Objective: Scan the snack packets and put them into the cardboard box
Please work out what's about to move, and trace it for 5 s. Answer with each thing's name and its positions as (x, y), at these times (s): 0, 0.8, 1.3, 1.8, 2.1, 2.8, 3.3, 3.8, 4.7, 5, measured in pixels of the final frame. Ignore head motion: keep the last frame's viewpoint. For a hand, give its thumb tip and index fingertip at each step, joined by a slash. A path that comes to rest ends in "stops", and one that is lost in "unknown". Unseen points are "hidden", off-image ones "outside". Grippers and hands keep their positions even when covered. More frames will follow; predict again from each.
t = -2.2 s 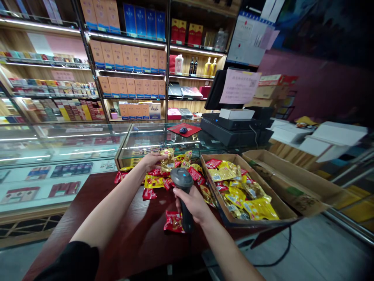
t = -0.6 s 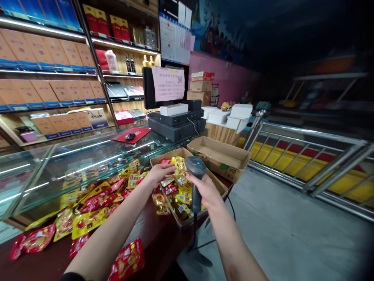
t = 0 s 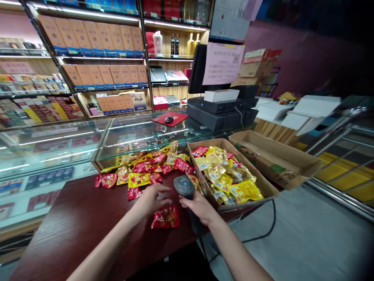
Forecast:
gray barcode scanner: (187, 195) (166, 180) (165, 164) (166, 172) (162, 182) (161, 183) (186, 159) (248, 148) (153, 175) (146, 181)
red snack packet: (166, 218) (154, 178) (153, 166) (153, 153) (153, 151) (153, 151) (170, 153) (232, 158) stops
left hand: (173, 202)/(174, 191) (151, 174)/(155, 178) (152, 165)/(152, 165) (152, 154)/(151, 153) (153, 152)/(152, 151) (153, 151)/(153, 150) (170, 151)/(169, 151) (219, 140)/(216, 140) (134, 173)/(133, 167) (135, 175)/(133, 166)
right hand: (180, 199)/(179, 193) (160, 180)/(158, 175) (159, 164)/(158, 160) (156, 173)/(158, 169) (151, 183)/(153, 183) (151, 184)/(155, 187) (177, 158)/(177, 154) (238, 142)/(236, 140) (146, 176)/(146, 174) (140, 183)/(137, 178)

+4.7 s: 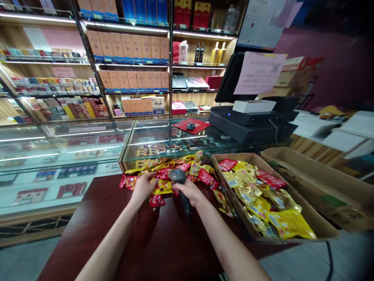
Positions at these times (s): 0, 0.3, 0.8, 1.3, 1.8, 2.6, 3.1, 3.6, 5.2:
gray barcode scanner: (180, 187) (173, 192) (191, 188) (197, 189) (198, 189) (188, 208) (197, 200) (264, 188) (175, 198)
yellow snack packet: (164, 187) (158, 183) (175, 184) (180, 186) (180, 184) (172, 165) (176, 166) (229, 168) (252, 172)
left hand: (159, 180)/(158, 174) (159, 182)/(158, 173) (174, 182)/(171, 181) (180, 183)/(176, 182) (180, 181)/(179, 179) (173, 165)/(171, 162) (177, 165)/(175, 163) (239, 168)/(233, 165) (155, 193)/(152, 195)
right hand: (173, 187)/(173, 185) (167, 194)/(163, 187) (186, 188)/(184, 185) (190, 189)/(187, 183) (190, 188)/(188, 184) (177, 206)/(179, 211) (187, 198)/(187, 195) (253, 183)/(249, 176) (167, 197)/(166, 193)

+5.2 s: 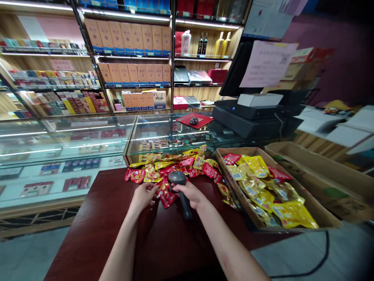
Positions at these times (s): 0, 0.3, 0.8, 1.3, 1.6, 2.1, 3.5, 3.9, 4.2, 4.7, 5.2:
gray barcode scanner: (181, 190) (181, 190) (191, 186) (196, 191) (199, 194) (196, 203) (254, 165) (297, 159) (257, 159) (194, 173) (191, 182)
red snack packet: (167, 198) (165, 195) (174, 189) (181, 174) (179, 163) (177, 159) (210, 158) (238, 161) stops
left hand: (160, 185)/(158, 187) (165, 185)/(162, 188) (172, 183)/(172, 181) (184, 172)/(182, 169) (185, 165)/(180, 162) (182, 160)/(177, 158) (230, 154)/(226, 153) (262, 149)/(259, 148) (231, 151)/(228, 150) (173, 168)/(171, 162) (175, 179)/(172, 177)
right hand: (173, 189)/(172, 185) (173, 190)/(170, 186) (184, 186)/(183, 183) unknown

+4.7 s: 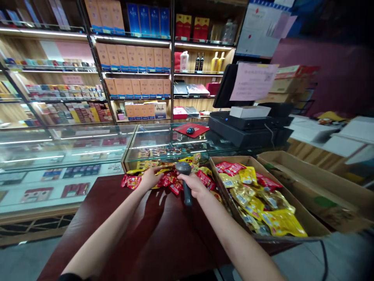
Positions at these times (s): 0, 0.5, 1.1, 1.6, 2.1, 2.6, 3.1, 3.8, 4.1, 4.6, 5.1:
gray barcode scanner: (185, 179) (182, 188) (188, 185) (189, 185) (183, 203) (183, 204) (186, 199) (269, 174) (285, 171) (206, 178) (185, 192)
red snack packet: (166, 180) (171, 185) (174, 183) (173, 181) (168, 165) (171, 166) (171, 168) (242, 166) (224, 168) stops
left hand: (166, 174)/(165, 169) (168, 185)/(166, 184) (174, 182)/(173, 183) (173, 181)/(170, 180) (169, 166)/(165, 166) (172, 169)/(170, 168) (172, 169)/(170, 168) (243, 165)/(240, 162) (251, 164)/(250, 159) (187, 167)/(185, 164) (174, 201)/(173, 191)
right hand: (177, 178)/(177, 174) (175, 184)/(176, 182) (182, 182)/(180, 178) (183, 183)/(181, 179) (174, 201)/(175, 205) (173, 202)/(176, 206) (177, 198)/(176, 198) (259, 168)/(260, 167) (274, 165)/(273, 164) (199, 175)/(199, 173) (177, 189)/(178, 188)

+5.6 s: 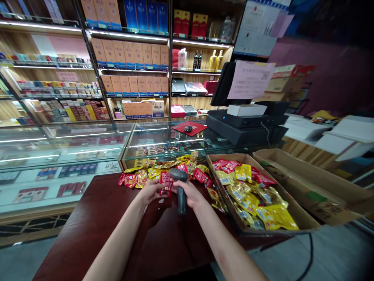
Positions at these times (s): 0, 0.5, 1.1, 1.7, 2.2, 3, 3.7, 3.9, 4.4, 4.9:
gray barcode scanner: (180, 186) (182, 184) (180, 207) (179, 211) (179, 209) (287, 188) (221, 173) (190, 177) (170, 181) (184, 188)
red snack packet: (167, 183) (169, 184) (167, 175) (168, 175) (168, 175) (248, 173) (250, 195) stops
yellow snack packet: hidden hidden hidden hidden hidden hidden hidden (164, 177) (158, 176) (170, 185)
left hand: (167, 184)/(166, 181) (168, 182)/(168, 182) (168, 176)/(166, 175) (170, 175)/(168, 174) (170, 175)/(169, 175) (261, 178)/(256, 178) (198, 167)/(196, 164) (169, 169)/(169, 166) (160, 181)/(162, 178) (172, 183)/(172, 184)
right hand: (174, 183)/(174, 179) (175, 182)/(174, 178) (171, 207)/(173, 208) (169, 210)/(173, 214) (171, 207)/(172, 210) (272, 181)/(270, 176) (212, 169)/(210, 165) (182, 175)/(183, 173) (164, 178)/(164, 177) (177, 187)/(176, 182)

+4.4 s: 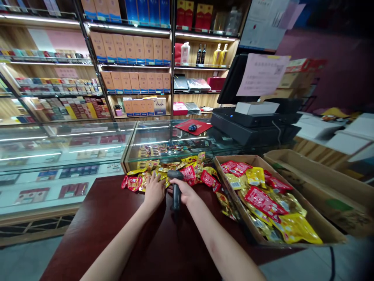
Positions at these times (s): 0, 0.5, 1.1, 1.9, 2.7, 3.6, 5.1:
gray barcode scanner: (176, 186) (193, 195) (187, 219) (188, 219) (210, 186) (285, 176) (196, 201)
yellow snack packet: (163, 180) (177, 192) (176, 178) (176, 178) (199, 178) (273, 185) (273, 185)
small red snack packet: (199, 202) (199, 202) (199, 202) (199, 202) (199, 202) (199, 202) (185, 201)
left hand: (165, 185)/(167, 182) (179, 189)/(178, 189) (178, 179)/(173, 178) (178, 179)/(176, 177) (196, 179)/(192, 176) (242, 166)/(237, 163) (182, 196)/(183, 197)
right hand: (170, 182)/(170, 181) (185, 194)/(184, 188) (177, 217)/(179, 217) (177, 216)/(180, 217) (202, 183)/(201, 178) (274, 170)/(270, 167) (188, 200)/(186, 193)

